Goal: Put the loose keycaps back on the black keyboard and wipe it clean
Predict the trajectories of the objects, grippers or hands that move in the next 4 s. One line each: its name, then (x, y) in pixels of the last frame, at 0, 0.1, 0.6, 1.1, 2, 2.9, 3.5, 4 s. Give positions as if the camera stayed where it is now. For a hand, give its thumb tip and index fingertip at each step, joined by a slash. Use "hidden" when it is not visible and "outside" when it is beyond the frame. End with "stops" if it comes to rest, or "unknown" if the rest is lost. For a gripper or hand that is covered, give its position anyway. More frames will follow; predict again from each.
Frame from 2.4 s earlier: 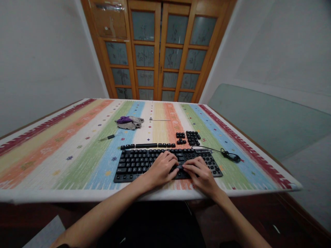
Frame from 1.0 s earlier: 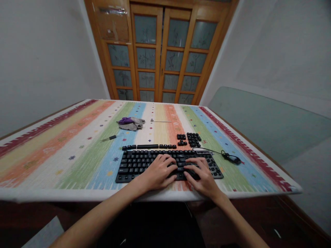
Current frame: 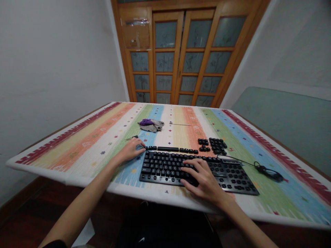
small black keycap: (146, 148) (146, 148) (141, 171) (143, 175) stops
left hand: (145, 149)/(144, 148) (144, 149)/(144, 148) (139, 174)/(141, 173) (140, 178)/(143, 176) (141, 177)/(143, 178) (142, 175)/(141, 179) (143, 175)/(140, 179) (142, 175)/(139, 179)
right hand: (184, 178)/(181, 171) (182, 178)/(179, 171) (159, 184)/(155, 179) (150, 185)/(145, 178) (149, 185)/(143, 178) (150, 185)/(144, 178) (149, 185)/(143, 177) (147, 187)/(144, 179)

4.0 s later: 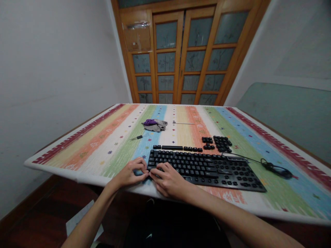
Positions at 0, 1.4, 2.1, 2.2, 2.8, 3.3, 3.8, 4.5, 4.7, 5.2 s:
small black keycap: (155, 147) (153, 158) (155, 173) stops
small black keycap: (159, 147) (159, 147) (159, 147) (159, 147) (159, 147) (159, 147) (159, 147) (159, 147) (160, 146) (158, 163)
left hand: (148, 173)/(145, 177) (151, 160)/(154, 159) (153, 175)/(157, 172) (153, 175)/(158, 173) (153, 173)/(152, 177) (154, 173)/(152, 177) (154, 174)/(151, 178) (159, 146)/(159, 145) (160, 146)/(159, 147) (157, 165)/(159, 164)
right hand: (153, 184)/(149, 177) (165, 171)/(160, 167) (161, 178)/(156, 175) (161, 178)/(156, 175) (161, 179)/(155, 175) (161, 179)/(155, 175) (159, 181)/(156, 177) (169, 170)/(163, 166) (173, 166)/(168, 164) (171, 169)/(165, 166)

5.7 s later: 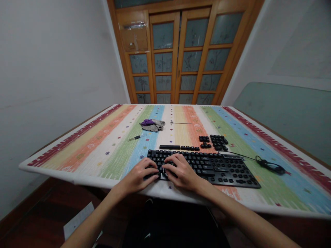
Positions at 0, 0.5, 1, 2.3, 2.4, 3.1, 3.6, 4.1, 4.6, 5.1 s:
black spacebar keycap: (170, 147) (170, 147) (170, 147) (171, 147) (170, 145) (177, 176) stops
left hand: (158, 176)/(161, 174) (158, 174)/(160, 175) (158, 176)/(160, 179) (166, 148)/(167, 147) (165, 146)/(166, 146) (168, 178)/(172, 173) stops
right hand: (167, 171)/(162, 168) (164, 177)/(159, 175) (162, 180)/(159, 178) (188, 157)/(183, 155) (189, 157)/(185, 154) (188, 180)/(184, 176) (189, 180)/(184, 177) stops

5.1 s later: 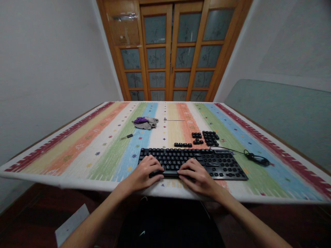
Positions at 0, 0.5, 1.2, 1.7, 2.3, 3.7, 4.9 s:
black spacebar keycap: (171, 173) (171, 173) (171, 173) (171, 174) (168, 173) (152, 169) (152, 169)
small black keycap: (176, 145) (176, 145) (176, 145) (176, 145) (176, 145) (176, 144) (183, 171)
left hand: (163, 176)/(164, 173) (163, 176)/(165, 173) (165, 176)/(163, 175) (165, 178)/(164, 177) (162, 176)/(162, 174) (175, 146)/(174, 145) (182, 174)/(183, 172)
right hand: (182, 176)/(177, 175) (182, 175)/(177, 175) (182, 175)/(178, 175) (180, 177)/(178, 178) (178, 176)/(175, 175) (196, 146)/(193, 147) (186, 174)/(182, 171)

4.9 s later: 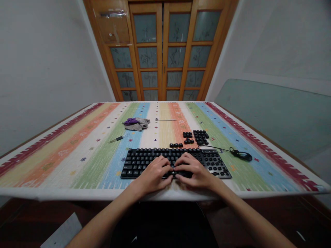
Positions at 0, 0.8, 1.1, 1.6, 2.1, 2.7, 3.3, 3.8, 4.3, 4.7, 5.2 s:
small black keycap: (172, 145) (172, 145) (172, 145) (172, 145) (172, 146) (180, 174) stops
left hand: (172, 175)/(174, 174) (172, 178)/(173, 178) (173, 179)/(173, 176) (171, 145)/(172, 143) (170, 145)/(172, 144) (179, 176)/(180, 176) (179, 175)/(177, 177) (178, 175)/(180, 176) stops
right hand: (177, 175)/(173, 173) (175, 177)/(175, 179) (176, 177)/(175, 178) (184, 149)/(182, 151) (186, 151)/(184, 152) (186, 150)/(184, 152) (186, 151)/(184, 152) stops

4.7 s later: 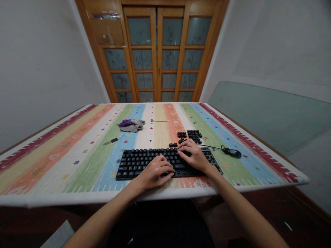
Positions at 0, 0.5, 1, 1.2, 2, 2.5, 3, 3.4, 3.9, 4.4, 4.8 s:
small black keycap: (171, 145) (171, 145) (171, 145) (171, 145) (171, 145) (171, 145) (171, 145) (171, 145) (177, 162) (181, 173) (180, 172)
left hand: (173, 174)/(175, 174) (173, 173)/(175, 174) (172, 173)/(174, 170) (171, 173)/(173, 168) (173, 174)/(173, 176) (174, 176)/(171, 177) (171, 145)/(171, 143) (170, 146)/(171, 146) (175, 163)/(177, 162) (179, 175)/(180, 175) (178, 173)/(181, 173)
right hand: (179, 151)/(177, 154) (178, 152)/(177, 154) (178, 155)/(176, 157) (176, 172)/(174, 171) (176, 174)/(172, 174) (176, 175)/(172, 176) (186, 163)/(180, 163) (187, 163)/(182, 164) (187, 163)/(182, 164) (184, 172)/(181, 172) (183, 172)/(180, 173)

